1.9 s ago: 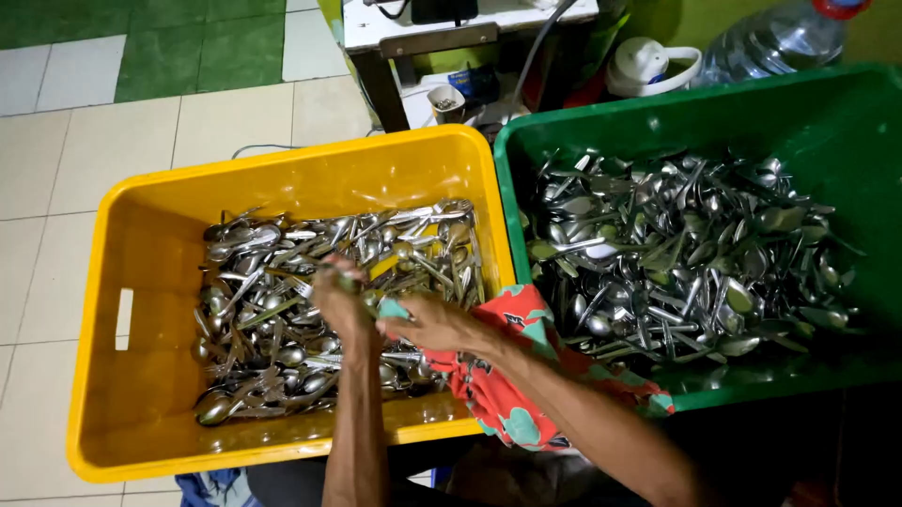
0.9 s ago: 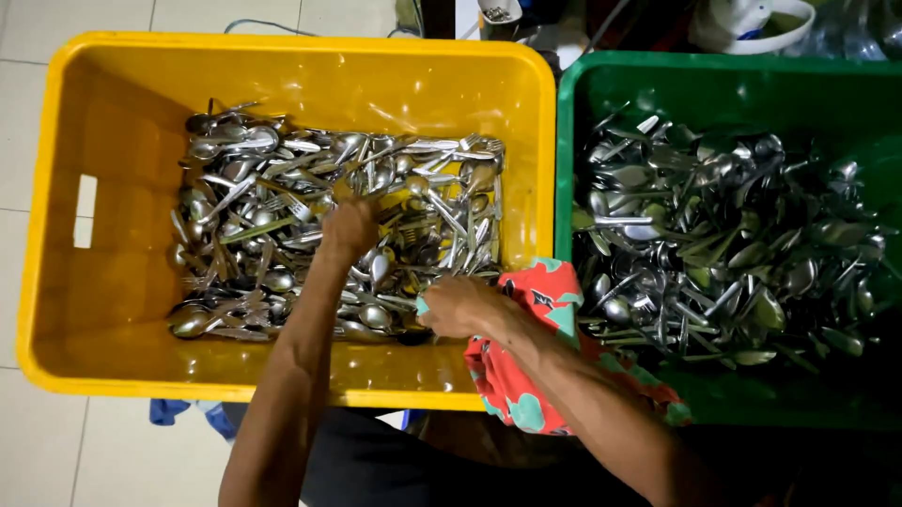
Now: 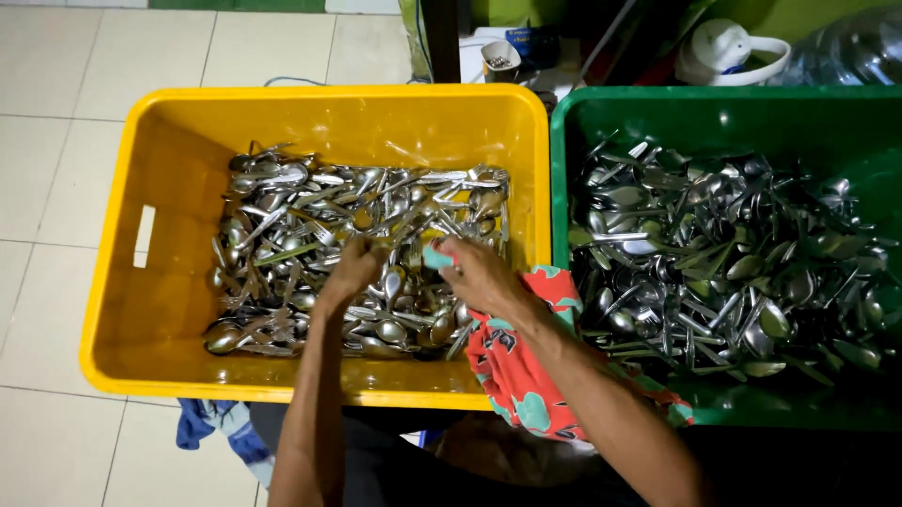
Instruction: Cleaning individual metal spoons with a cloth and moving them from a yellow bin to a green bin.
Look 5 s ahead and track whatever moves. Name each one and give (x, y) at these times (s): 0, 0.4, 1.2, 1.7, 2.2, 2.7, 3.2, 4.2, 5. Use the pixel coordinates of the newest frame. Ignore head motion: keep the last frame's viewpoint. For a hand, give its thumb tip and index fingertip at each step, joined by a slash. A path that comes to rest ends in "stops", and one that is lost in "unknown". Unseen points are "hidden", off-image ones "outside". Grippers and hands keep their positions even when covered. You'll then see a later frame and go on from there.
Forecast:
red and teal floral cloth: (521, 359) (526, 356) (511, 347) (515, 350) (497, 336) (503, 341) (501, 329) (523, 361) (518, 350)
metal spoon: (395, 234) (433, 205) (388, 211) (427, 221) (433, 214) (446, 223) (437, 266) (371, 254) (416, 196)
left hand: (383, 251)/(385, 250) (415, 241)/(416, 243) (398, 238)/(407, 249) (411, 253)/(417, 259) (418, 244)/(435, 261) (435, 252)/(443, 266) (425, 294)/(429, 309) (352, 238)/(342, 261) (421, 215)/(439, 215)
right hand: (442, 274)/(443, 257) (417, 239)/(408, 221) (476, 197)/(470, 177) (434, 213)/(420, 202) (465, 211)/(478, 211) (443, 222)/(448, 222) (481, 191)/(488, 194) (406, 277)/(417, 287) (444, 225)/(442, 237)

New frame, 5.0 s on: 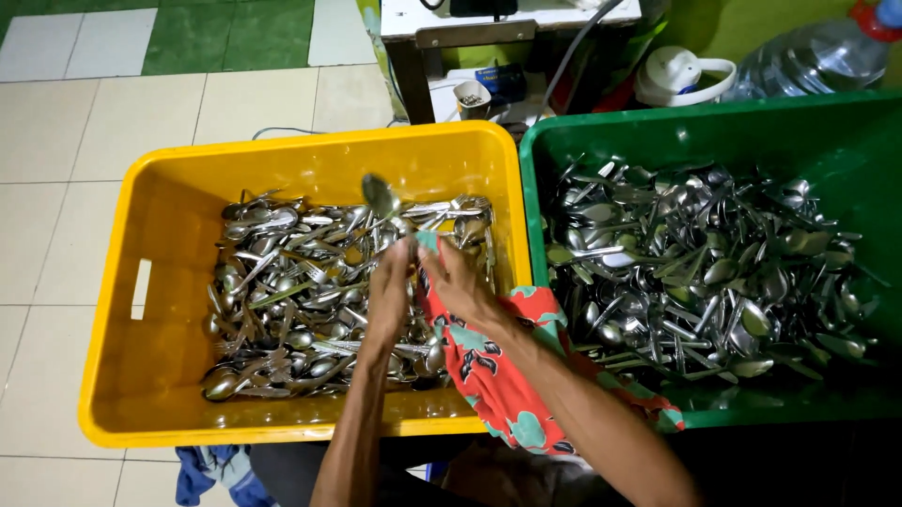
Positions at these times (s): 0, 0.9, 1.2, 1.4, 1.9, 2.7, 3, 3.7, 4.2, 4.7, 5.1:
red and teal floral cloth: (503, 369) (509, 378) (507, 372) (507, 379) (505, 374) (513, 378) (509, 382) (522, 381) stops
metal spoon: (397, 225) (415, 267) (407, 259) (403, 266) (400, 282) (442, 314) (406, 278) (321, 233) (726, 245) stops
left hand: (402, 244)/(421, 243) (412, 287)/(430, 309) (399, 286)/(416, 291) (398, 292)/(416, 299) (401, 305)/(407, 299) (411, 253)/(427, 242) (380, 251)/(389, 233) (295, 226)/(294, 222) (430, 240)/(430, 242) (438, 270)/(443, 260) (440, 241)/(435, 232)
right hand: (425, 252)/(424, 263) (427, 245)/(428, 242) (442, 234)/(443, 232) (399, 264)/(392, 256) (396, 256)/(396, 258) (423, 252)/(421, 229) (405, 289)/(405, 286) (420, 359)/(433, 366) (426, 365)/(435, 366) (429, 363)/(434, 369) (430, 357)/(436, 364)

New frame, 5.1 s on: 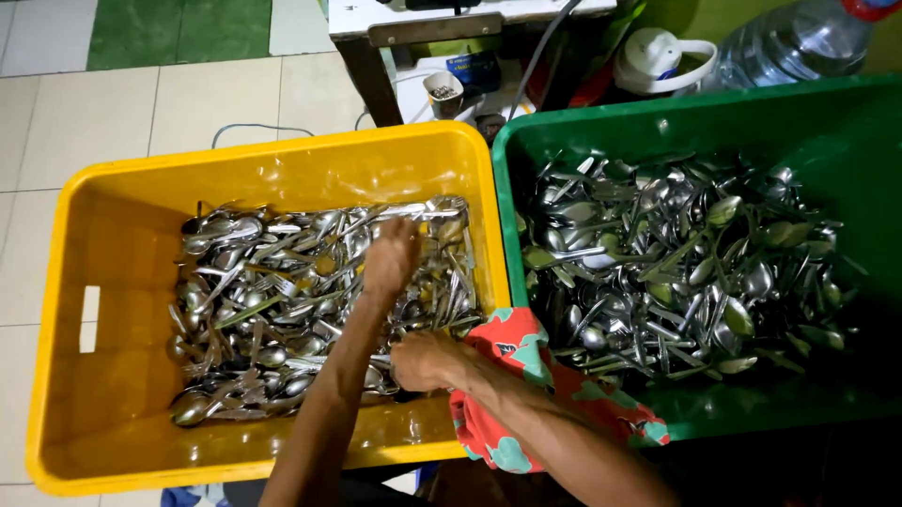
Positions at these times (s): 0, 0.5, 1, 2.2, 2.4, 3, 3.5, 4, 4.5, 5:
red and teal floral cloth: (510, 392) (496, 395) (469, 361) (477, 374) (481, 377) (489, 390) (474, 358) (483, 379) stops
metal spoon: (409, 239) (339, 271) (342, 258) (390, 284) (376, 277) (394, 286) (410, 270) (433, 306) (425, 319) (417, 250)
left hand: (418, 246)/(413, 237) (324, 270)/(330, 263) (344, 276)/(356, 283) (371, 303)/(390, 319) (368, 304)/(386, 312) (387, 303)/(398, 316) (401, 300)/(418, 309) (411, 295)/(423, 314) (402, 257)/(408, 252) (405, 266)/(424, 263)
right hand: (411, 371)/(418, 378) (404, 334)/(391, 329) (444, 246)/(444, 252) (426, 240)/(424, 242) (435, 233)/(431, 228) (406, 256)/(403, 247) (443, 228)/(436, 230) (421, 242)/(431, 262) (429, 240)/(427, 278) (417, 254)/(423, 275)

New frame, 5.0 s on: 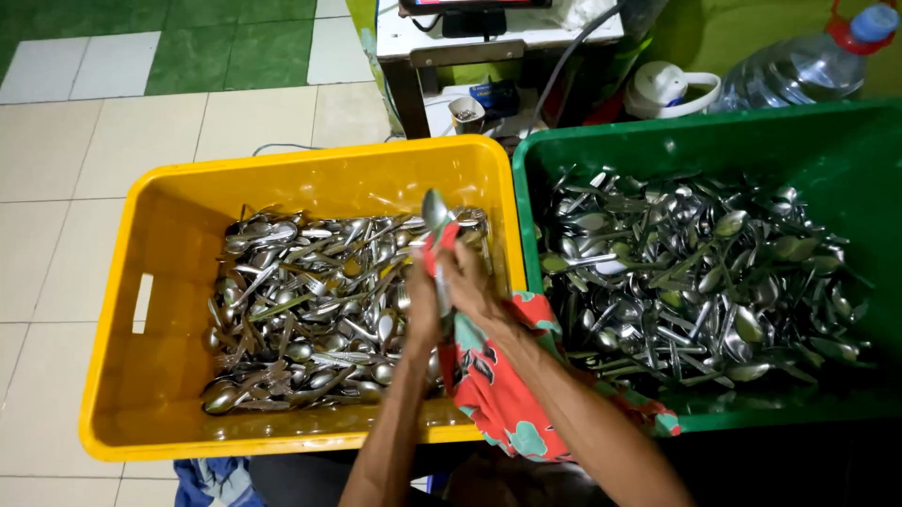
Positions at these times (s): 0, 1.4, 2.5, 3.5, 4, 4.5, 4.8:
metal spoon: (438, 246) (397, 272) (409, 269) (391, 283) (409, 279) (397, 283) (398, 258)
left hand: (428, 259)/(444, 260) (357, 246)/(379, 235) (389, 238)/(401, 249) (344, 243)/(355, 246) (386, 239)/(404, 242) (353, 249)/(367, 250) (347, 250)/(376, 253)
right hand: (439, 250)/(443, 271) (412, 297)/(417, 313) (425, 300)/(419, 280) (413, 292)/(425, 304) (414, 271)/(424, 296) (408, 301)/(416, 309) (422, 278)/(422, 294)

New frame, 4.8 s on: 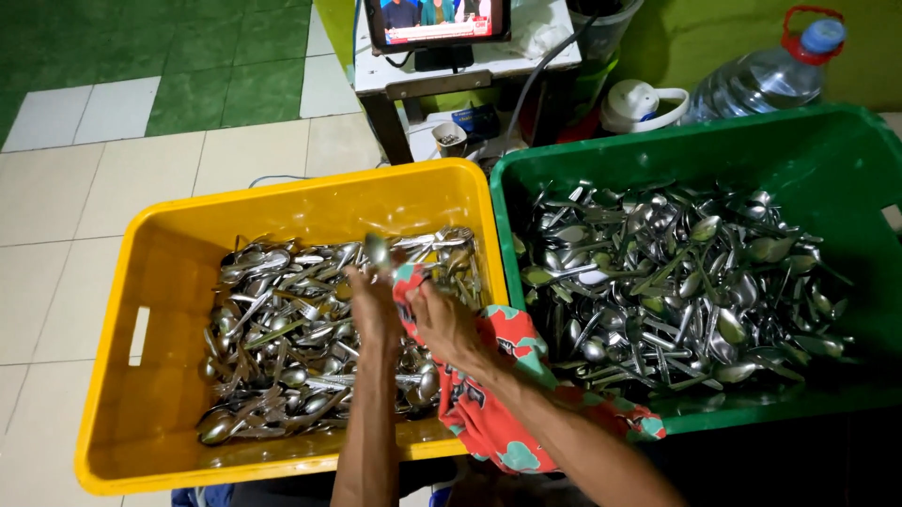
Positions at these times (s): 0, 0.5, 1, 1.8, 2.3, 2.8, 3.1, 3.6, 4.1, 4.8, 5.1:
red and teal floral cloth: (490, 394) (509, 392) (501, 391) (489, 386) (478, 356) (479, 365) (480, 366) (482, 368) (496, 388) (491, 375) (499, 390)
metal spoon: (395, 275) (422, 228) (406, 245) (349, 272) (386, 264) (370, 290) (376, 286) (377, 279) (394, 297) (397, 288) (401, 299)
left hand: (345, 269)/(373, 271) (432, 310)/(462, 287) (430, 311)/(446, 307) (338, 263)/(359, 266) (432, 281)/(405, 271) (392, 282)/(407, 296) (418, 292)/(411, 300) (378, 287)/(404, 303) (409, 308)/(421, 330) (396, 309)/(414, 315) (405, 312)/(426, 327)
right hand: (418, 294)/(418, 309) (438, 262)/(437, 271) (423, 276)/(422, 288) (418, 278)/(409, 293) (468, 247)/(458, 251) (427, 251)/(443, 278) (417, 283)/(437, 286) (444, 257)/(459, 254) (400, 299)/(388, 276) (449, 263)/(448, 239) (412, 296)/(411, 278)

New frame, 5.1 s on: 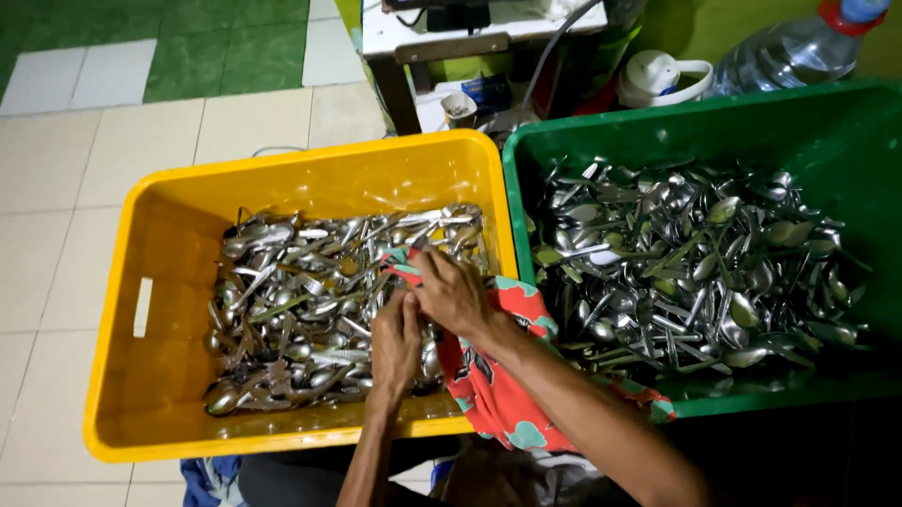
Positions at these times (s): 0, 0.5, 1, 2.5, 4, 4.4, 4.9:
red and teal floral cloth: (500, 373) (493, 353) (490, 364) (491, 367) (497, 376) stops
metal spoon: (402, 282) (428, 278) (441, 278) (378, 300) (428, 291) (401, 280) (404, 278)
left hand: (406, 294)/(427, 310) (418, 299)/(437, 310) (406, 265)/(400, 274) (327, 250)/(356, 246) (395, 249)/(420, 243) (345, 243)/(366, 239) (364, 244)/(382, 238)
right hand: (413, 279)/(412, 261) (452, 223)/(466, 218) (429, 249)/(439, 271) (430, 269)/(423, 270) (438, 264)/(439, 244) (417, 285)/(422, 285) (441, 274)/(433, 261)

